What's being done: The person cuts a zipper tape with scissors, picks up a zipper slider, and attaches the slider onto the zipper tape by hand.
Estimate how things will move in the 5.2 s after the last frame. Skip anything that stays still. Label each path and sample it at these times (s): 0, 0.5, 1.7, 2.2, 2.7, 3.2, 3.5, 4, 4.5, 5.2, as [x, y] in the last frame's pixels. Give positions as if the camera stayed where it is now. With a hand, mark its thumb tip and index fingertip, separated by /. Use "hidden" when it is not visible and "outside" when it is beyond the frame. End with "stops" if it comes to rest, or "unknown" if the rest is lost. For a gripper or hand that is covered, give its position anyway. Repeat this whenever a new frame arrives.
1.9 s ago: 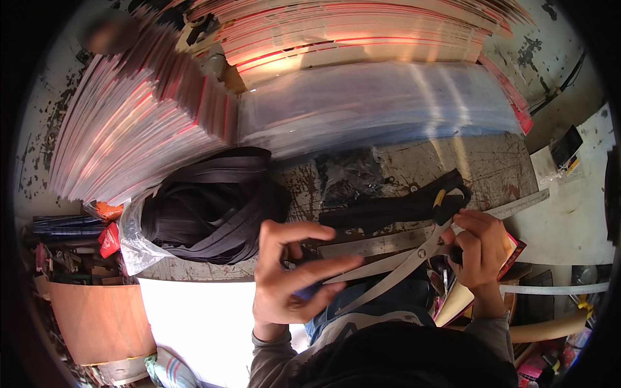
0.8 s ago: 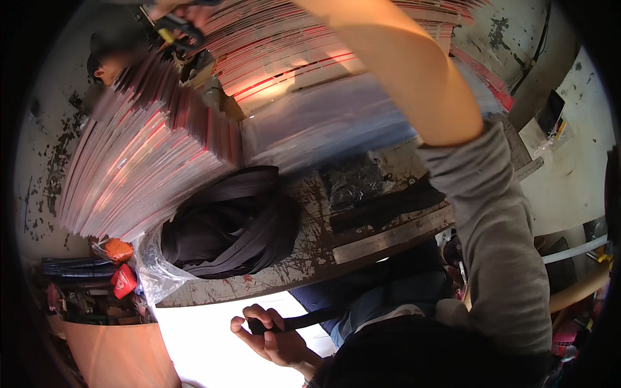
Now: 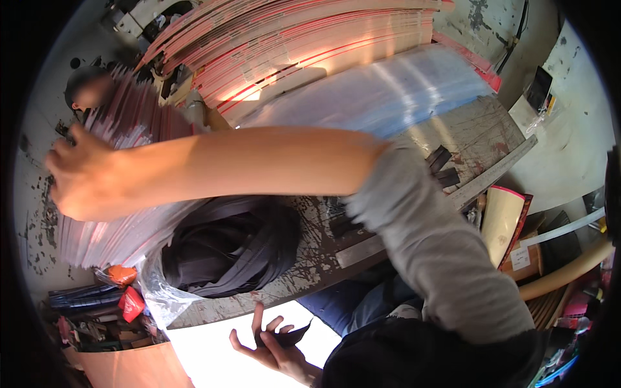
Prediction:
short black zipper tape strip: [286, 338] [398, 250] [438, 213] [382, 207] [403, 232] [384, 229] [389, 224] [386, 232] [380, 237] [389, 244]
left hand: [257, 332]/[229, 327] [387, 233]/[356, 184] [433, 220]/[427, 213] [324, 231]/[311, 221] [398, 249]/[391, 240] [385, 235]/[372, 223] [386, 227]/[378, 222] [383, 234]/[376, 231] [381, 237]/[373, 237] [382, 243]/[375, 235]
right hand: [84, 205]/[76, 182] [401, 255]/[401, 237] [444, 205]/[442, 194] [436, 202]/[435, 189] [400, 221]/[391, 186] [392, 231]/[392, 219] [395, 219]/[393, 208] [389, 228]/[385, 219] [385, 230]/[381, 223] [391, 241]/[388, 228]

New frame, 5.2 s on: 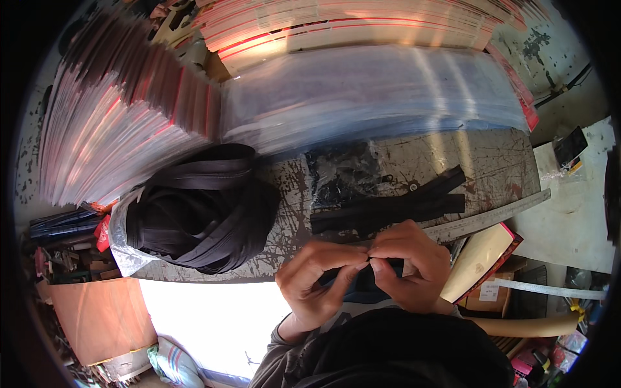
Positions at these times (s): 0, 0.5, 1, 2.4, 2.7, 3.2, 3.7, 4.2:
short black zipper tape strip: [369, 266] [363, 249] [333, 250] [387, 247] [386, 247] [386, 252] [401, 268] [400, 285]
small black zipper slider: [386, 178] [386, 178] [385, 181] [407, 235] [402, 237] [396, 242] [389, 270] [395, 283]
left hand: [361, 260]/[356, 252] [369, 249]/[358, 232] [336, 244]/[330, 234] [389, 246]/[387, 236] [391, 246]/[387, 237] [390, 250]/[379, 233] [388, 266]/[380, 253] [386, 283]/[373, 277]
right hand: [372, 261]/[373, 252] [374, 244]/[374, 232] [395, 186]/[395, 176] [413, 239]/[416, 228] [410, 239]/[412, 231] [407, 246]/[406, 237] [391, 270]/[399, 244] [394, 277]/[399, 266]

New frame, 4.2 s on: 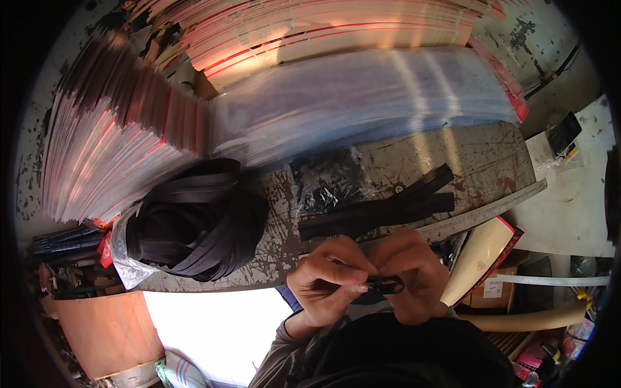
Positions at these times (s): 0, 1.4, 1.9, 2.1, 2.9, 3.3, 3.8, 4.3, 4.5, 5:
short black zipper tape strip: [382, 287] [377, 285] [376, 285] [373, 291] [373, 291] [373, 285] [371, 282] [368, 273] [369, 274] [376, 276]
left hand: [368, 286]/[354, 280] [370, 298]/[361, 293] [365, 299]/[366, 296] [363, 307]/[360, 300] [370, 301]/[359, 289] [376, 295]/[357, 286] [373, 293]/[366, 296] [369, 305]/[362, 281] [370, 299]/[361, 276] [373, 301]/[357, 285]
right hand: [378, 279]/[379, 268] [389, 278]/[385, 273] [378, 286]/[384, 291] [380, 299]/[373, 298] [366, 295]/[373, 293] [367, 293]/[376, 289] [366, 294]/[375, 287] [373, 293]/[374, 285] [373, 292]/[372, 283] [371, 284]/[386, 283]

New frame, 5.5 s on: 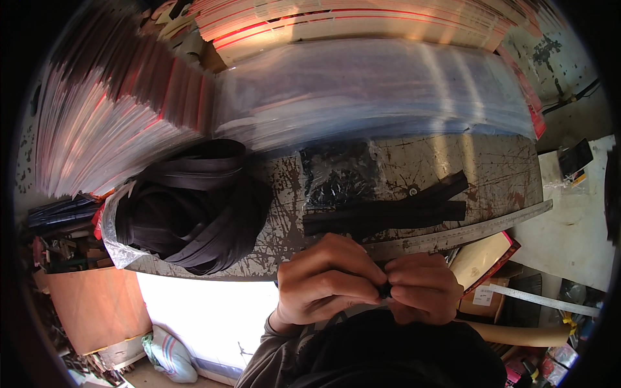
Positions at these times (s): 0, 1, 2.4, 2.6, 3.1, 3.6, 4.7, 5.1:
short black zipper tape strip: [384, 288] [397, 278] [379, 267] [380, 269] [375, 243] [364, 251] [360, 237] [357, 225]
left hand: [379, 309]/[371, 292] [386, 298]/[379, 289] [374, 271]/[361, 261] [374, 269]/[361, 264] [362, 241]/[361, 232] [347, 235]/[348, 242] [334, 214]/[350, 220] [324, 200]/[345, 196]
right hand: [380, 292]/[391, 291] [388, 285]/[391, 291] [384, 268]/[391, 255] [384, 262]/[390, 258] [384, 243]/[390, 227] [380, 254]/[377, 242] [383, 251]/[379, 241] [371, 242]/[386, 223]

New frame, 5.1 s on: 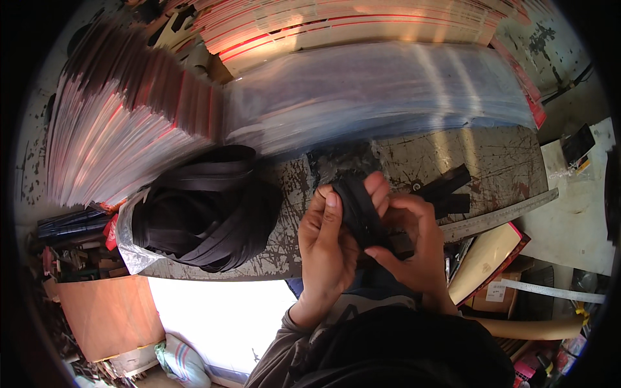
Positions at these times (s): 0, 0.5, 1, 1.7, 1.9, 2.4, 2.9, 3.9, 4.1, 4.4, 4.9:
short black zipper tape strip: [363, 218] [373, 215] [377, 224] [378, 229] [378, 225] [374, 210] [381, 223] [380, 225] [382, 233] [383, 241] [386, 245]
small black zipper slider: hidden hidden [362, 220] [360, 218] hidden hidden hidden hidden [408, 229] [408, 230] [408, 236]
left hand: [330, 196]/[350, 190] [357, 201]/[357, 162] [349, 198]/[347, 159] [345, 200]/[342, 167] [327, 195]/[327, 156] [378, 229]/[381, 203] [380, 241]/[379, 230] [374, 233]/[379, 227] [378, 231]/[383, 222] [388, 240]/[386, 229] [389, 244]/[388, 233]
right hand: [377, 235]/[391, 215] [385, 249]/[392, 233] [393, 253]/[397, 237] [398, 250]/[398, 238] [398, 245]/[397, 232] [393, 235]/[415, 214] [402, 223]/[405, 214] [403, 236]/[410, 228] [417, 236]/[426, 225] [419, 236]/[421, 227] [415, 237]/[423, 219]

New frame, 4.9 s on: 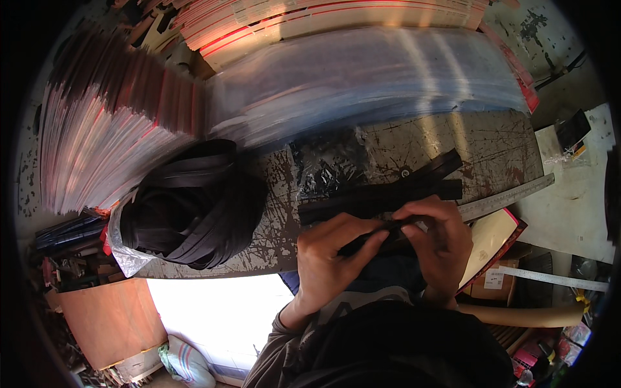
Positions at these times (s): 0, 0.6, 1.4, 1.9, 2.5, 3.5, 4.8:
short black zipper tape strip: [374, 235] [377, 236] [367, 235] [380, 292] [384, 291] [375, 270] [369, 261]
left hand: [378, 234]/[376, 222] [380, 237]/[375, 222] [376, 239]/[366, 226] [354, 300]/[361, 280] [342, 336]/[350, 320] [367, 312]/[368, 299] [378, 305]/[386, 317]
right hand: [404, 226]/[410, 207] [398, 230]/[404, 211] [400, 231]/[408, 201] [386, 285]/[386, 258] [369, 318]/[382, 320] [383, 285]/[387, 289] [389, 299]/[396, 300]

